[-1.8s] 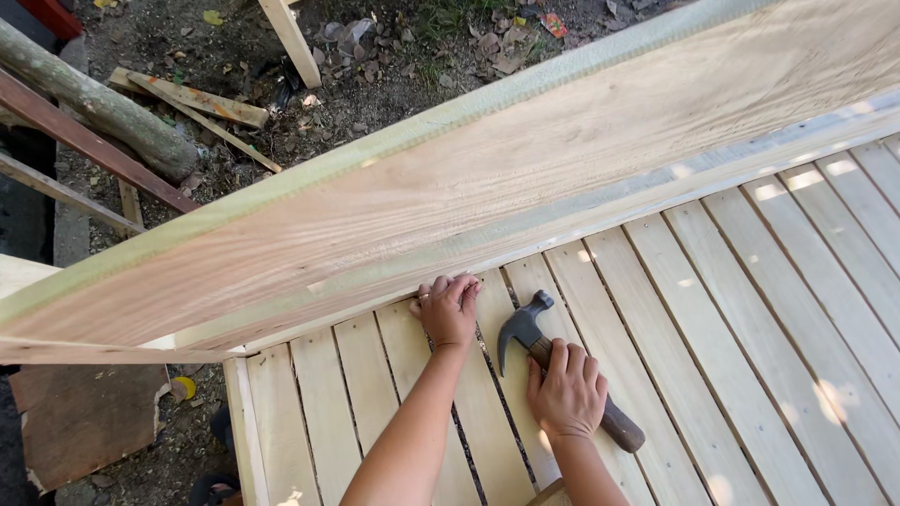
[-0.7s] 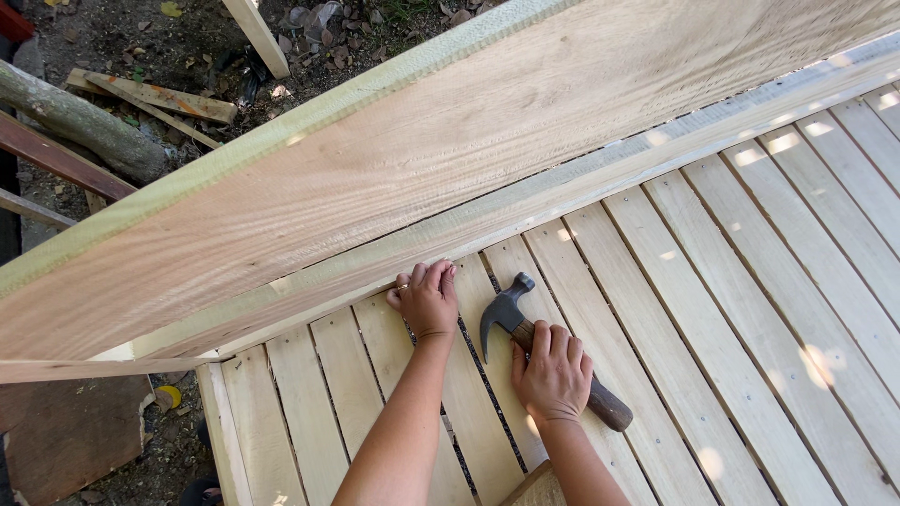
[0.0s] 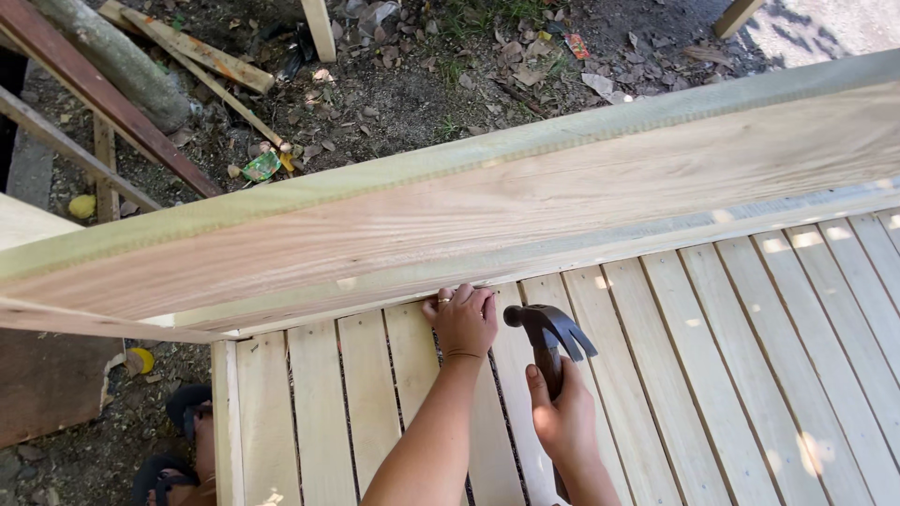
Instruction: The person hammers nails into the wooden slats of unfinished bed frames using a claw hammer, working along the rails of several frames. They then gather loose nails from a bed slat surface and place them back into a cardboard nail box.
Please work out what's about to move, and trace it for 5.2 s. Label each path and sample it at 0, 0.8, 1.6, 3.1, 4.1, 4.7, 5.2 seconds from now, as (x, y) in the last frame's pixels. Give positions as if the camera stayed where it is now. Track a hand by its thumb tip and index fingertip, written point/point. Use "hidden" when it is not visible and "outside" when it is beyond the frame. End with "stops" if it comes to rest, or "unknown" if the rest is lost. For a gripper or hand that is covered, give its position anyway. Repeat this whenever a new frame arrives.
claw hammer with brown handle: (548, 360) (548, 345) (545, 334) (572, 338) (521, 309) (523, 313) (552, 346)
left hand: (490, 297)/(488, 299) (492, 291)/(492, 291) (474, 347)/(474, 313) (476, 344)/(474, 312) (474, 339)/(472, 308) (417, 378)/(423, 360) (435, 398)/(445, 368)
right hand: (533, 371)/(547, 372) (531, 348)/(548, 357) (526, 347)/(538, 348) (544, 340)/(556, 349) (519, 317)/(537, 312) (503, 340)/(524, 340) (535, 382)/(551, 380)

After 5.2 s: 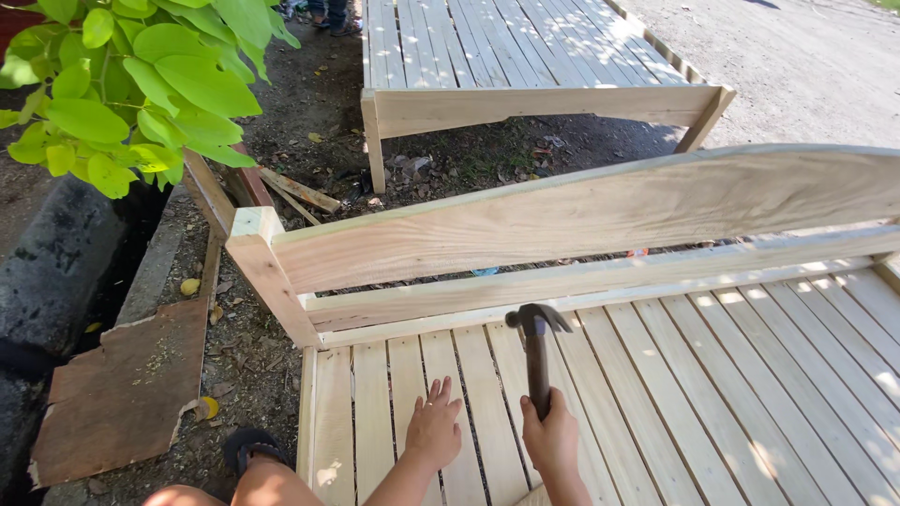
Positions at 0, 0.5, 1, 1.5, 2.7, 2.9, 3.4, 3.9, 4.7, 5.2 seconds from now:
claw hammer with brown handle: (537, 370) (521, 357) (597, 350) (547, 370) (674, 376) (674, 366) (639, 382) (627, 363) (639, 354) (633, 356)
left hand: (450, 429)/(457, 407) (446, 424)/(457, 403) (478, 397)/(493, 370) (469, 403)/(485, 373) (533, 409)/(532, 374) (531, 406)/(527, 369) (523, 404)/(523, 374) stops
right hand: (526, 398)/(539, 400) (510, 379)/(527, 378) (568, 369)/(582, 376) (535, 391)/(546, 403) (643, 394)/(640, 409) (634, 377)/(642, 388) (624, 387)/(616, 400) (613, 376)/(622, 393) (626, 369)/(641, 381) (626, 370)/(642, 383)

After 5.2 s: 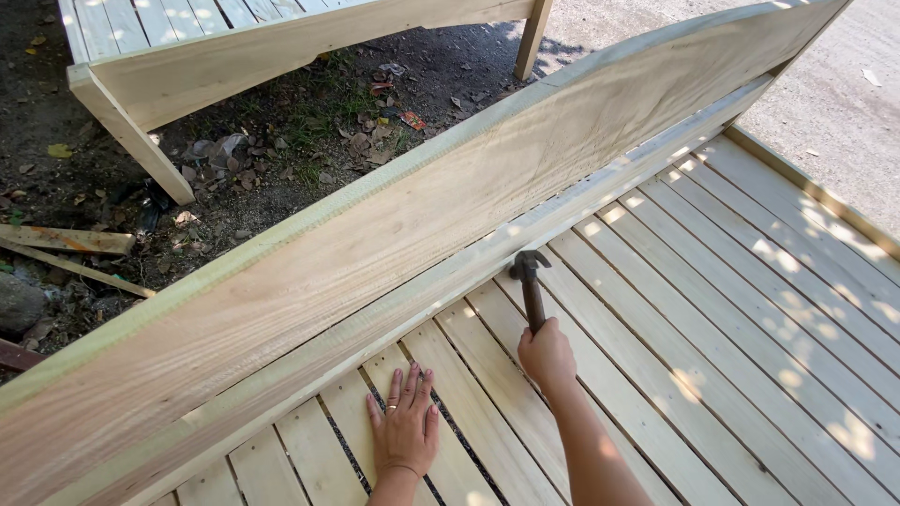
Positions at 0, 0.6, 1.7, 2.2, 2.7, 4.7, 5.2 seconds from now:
claw hammer with brown handle: (533, 305) (565, 283) (582, 269) (578, 267) (650, 234) hidden (471, 395)
right hand: (530, 324)/(549, 331) (558, 291)/(575, 301) (582, 269)/(595, 282) (579, 276)/(593, 290) (625, 251)/(628, 270) unknown

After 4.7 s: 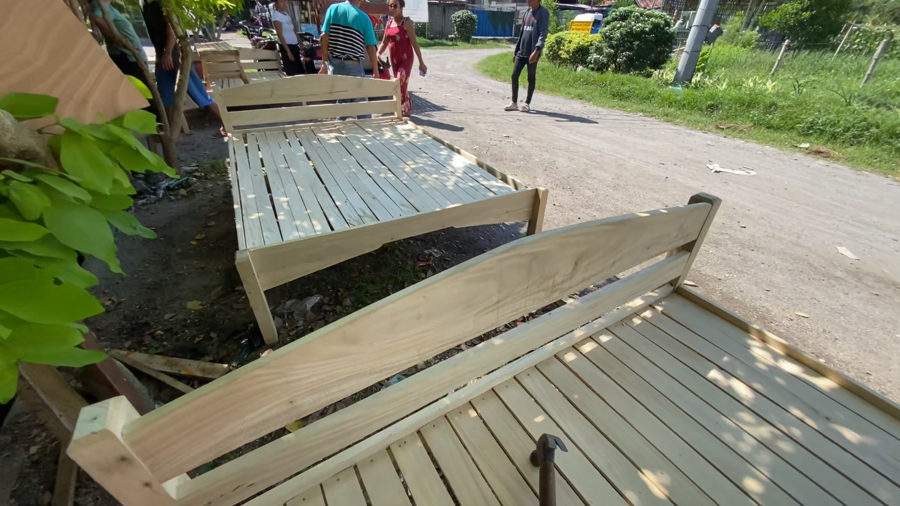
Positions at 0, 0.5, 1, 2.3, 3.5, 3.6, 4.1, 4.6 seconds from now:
claw hammer with brown handle: hidden (474, 486) outside hidden hidden hidden hidden hidden

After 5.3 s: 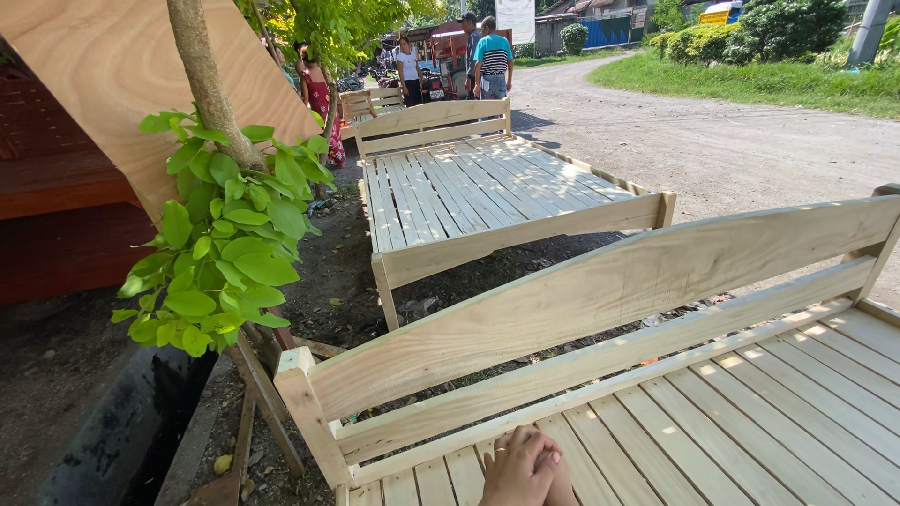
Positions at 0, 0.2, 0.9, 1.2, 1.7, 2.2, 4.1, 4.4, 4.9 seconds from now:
claw hammer with brown handle: hidden hidden hidden outside outside (514, 452) hidden hidden hidden
left hand: (555, 458)/(555, 456) (557, 458)/(558, 452) (561, 467)/(563, 459) (522, 487)/(512, 460) outside/(469, 501) (450, 486)/(432, 456) unknown
right hand: (523, 413)/(509, 403) (521, 414)/(513, 404) (521, 427)/(501, 425) outside outside (494, 463)/(515, 460) unknown

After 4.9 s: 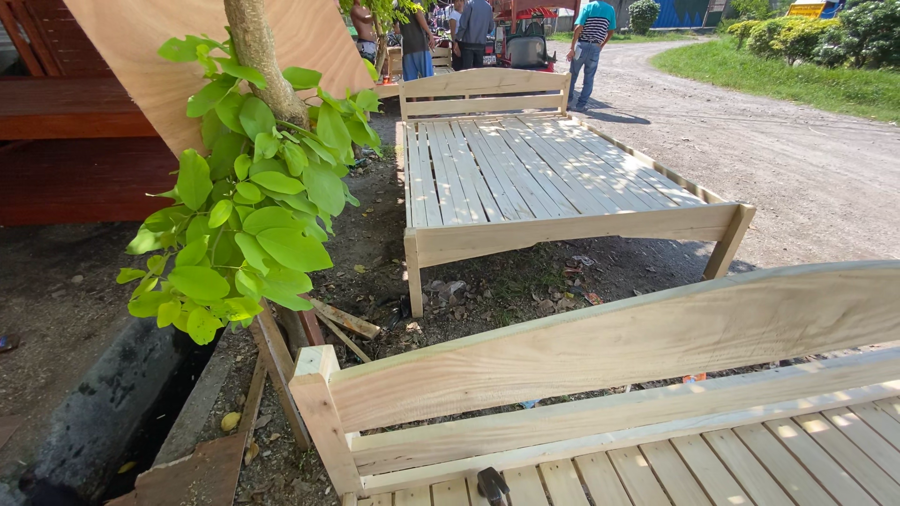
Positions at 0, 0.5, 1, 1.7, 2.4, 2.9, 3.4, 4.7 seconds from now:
claw hammer with brown handle: hidden (506, 500) outside outside (508, 505) outside outside (522, 498)

